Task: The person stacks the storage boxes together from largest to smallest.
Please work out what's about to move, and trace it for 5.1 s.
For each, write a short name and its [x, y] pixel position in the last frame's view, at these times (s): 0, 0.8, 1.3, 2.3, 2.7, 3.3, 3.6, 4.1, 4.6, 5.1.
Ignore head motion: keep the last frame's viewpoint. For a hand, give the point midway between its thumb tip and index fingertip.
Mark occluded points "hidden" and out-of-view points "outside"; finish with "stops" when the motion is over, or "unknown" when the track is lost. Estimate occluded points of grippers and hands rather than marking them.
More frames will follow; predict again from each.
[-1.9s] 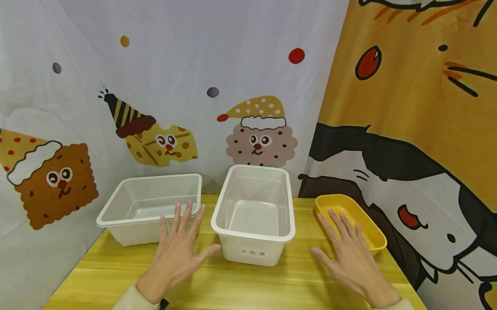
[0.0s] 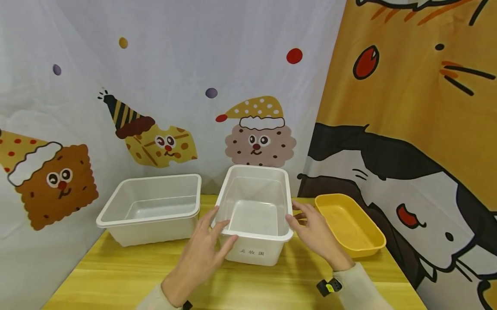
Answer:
left hand: [233, 231] [231, 226] [227, 220] [218, 215] [215, 212] [214, 212] [219, 213] [228, 218] stops
right hand: [289, 208] [291, 210] [290, 213] [288, 222] [288, 225] [290, 220] [293, 213] [301, 194] [303, 187] [304, 188]

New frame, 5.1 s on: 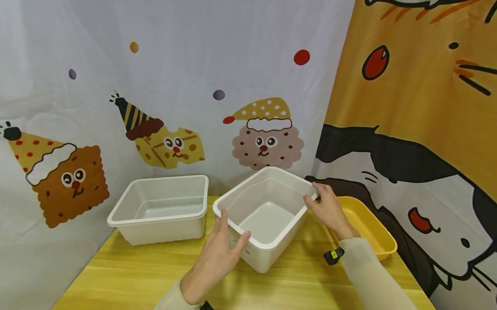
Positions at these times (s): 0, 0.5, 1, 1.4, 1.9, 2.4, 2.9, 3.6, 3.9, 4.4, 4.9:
left hand: [237, 220] [233, 216] [229, 215] [227, 214] [226, 211] [225, 208] [225, 208] [223, 203] [223, 201] [222, 198] [222, 197]
right hand: [312, 189] [314, 191] [317, 193] [321, 194] [323, 198] [324, 203] [326, 205] [326, 208] [325, 209] [323, 207] [324, 211]

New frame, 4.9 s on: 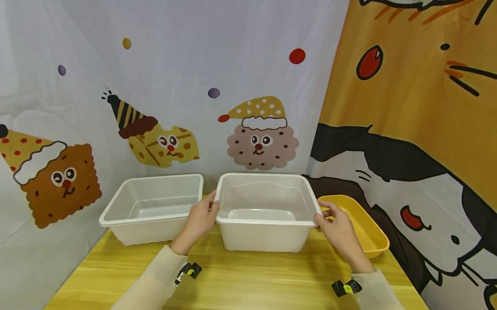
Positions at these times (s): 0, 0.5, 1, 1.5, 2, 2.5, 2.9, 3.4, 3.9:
left hand: [217, 196] [217, 197] [217, 198] [212, 196] [201, 192] [178, 187] [161, 188] [141, 192] [123, 200]
right hand: [318, 210] [319, 212] [319, 210] [311, 205] [282, 200] [250, 197] [229, 197] [209, 199] [200, 202]

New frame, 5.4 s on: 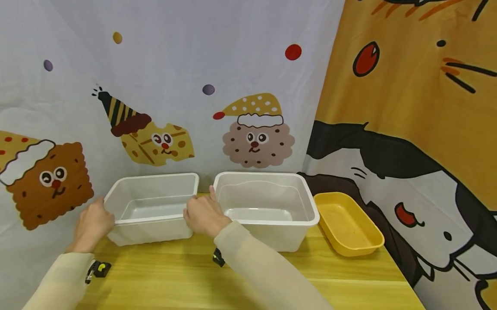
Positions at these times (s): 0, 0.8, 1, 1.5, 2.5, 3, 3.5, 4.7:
medium shallow white storage box: [150, 209] [149, 207] [149, 206] [148, 200] [151, 182] [155, 175] [161, 169] [200, 167]
left hand: [102, 210] [99, 206] [99, 205] [98, 202] [90, 175] [92, 166] [98, 158] [142, 151]
right hand: [189, 215] [190, 214] [191, 213] [191, 199] [199, 173] [206, 166] [212, 160] [252, 152]

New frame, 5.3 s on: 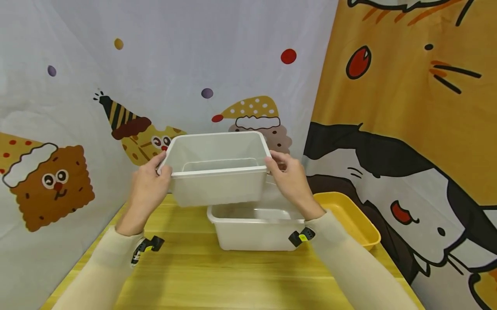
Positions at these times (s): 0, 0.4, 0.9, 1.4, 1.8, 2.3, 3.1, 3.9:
medium shallow white storage box: [217, 169] [227, 170] [241, 172] [251, 173] [257, 177] [258, 181] [259, 185] [261, 187]
left hand: [166, 157] [177, 157] [190, 159] [202, 159] [209, 163] [212, 168] [214, 174] [218, 178]
right hand: [268, 156] [279, 158] [293, 161] [304, 163] [310, 166] [311, 172] [310, 179] [310, 183]

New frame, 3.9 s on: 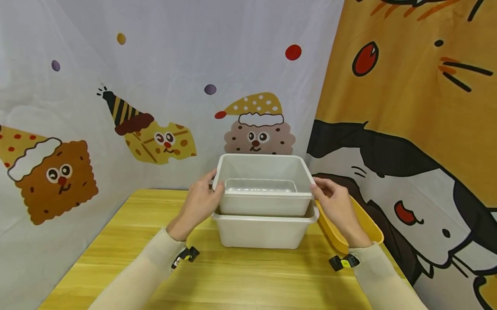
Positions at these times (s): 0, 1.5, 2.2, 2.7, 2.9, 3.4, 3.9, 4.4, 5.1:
medium shallow white storage box: [263, 185] [263, 192] [264, 193] [263, 195] stops
left hand: [220, 175] [219, 184] [219, 186] [219, 190] [220, 191] [220, 193] [223, 195] [223, 195] [229, 196]
right hand: [313, 182] [311, 191] [311, 193] [310, 197] stops

